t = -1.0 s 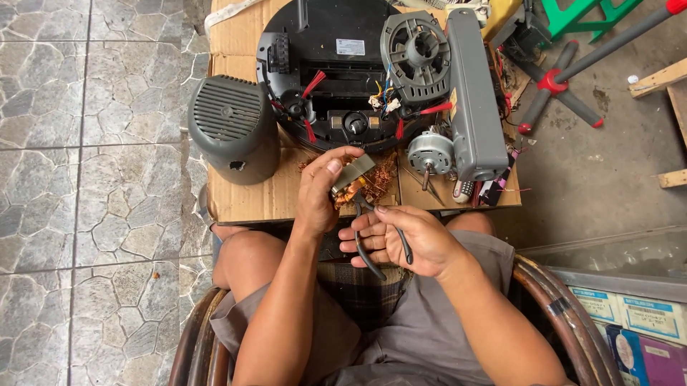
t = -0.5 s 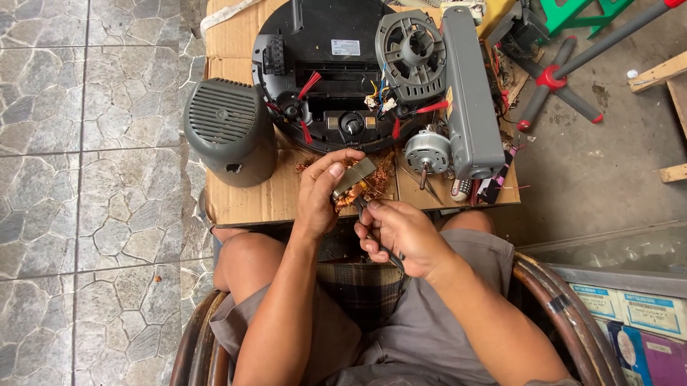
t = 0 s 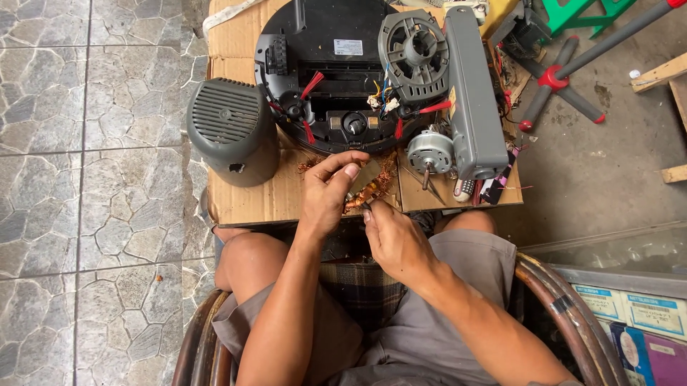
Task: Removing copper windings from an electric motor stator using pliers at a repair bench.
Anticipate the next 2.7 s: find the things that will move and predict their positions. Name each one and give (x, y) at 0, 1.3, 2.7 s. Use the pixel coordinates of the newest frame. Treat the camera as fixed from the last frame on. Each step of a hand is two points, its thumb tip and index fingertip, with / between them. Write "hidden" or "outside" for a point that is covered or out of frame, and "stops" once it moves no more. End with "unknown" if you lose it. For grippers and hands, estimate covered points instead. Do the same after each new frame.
metal motor stator with copper windings: (364, 181) (360, 179) (340, 170)
black-handled pliers: (370, 218) (376, 232) (364, 208)
left hand: (357, 172)/(367, 158) (349, 160)/(366, 154) (323, 161)/(348, 152)

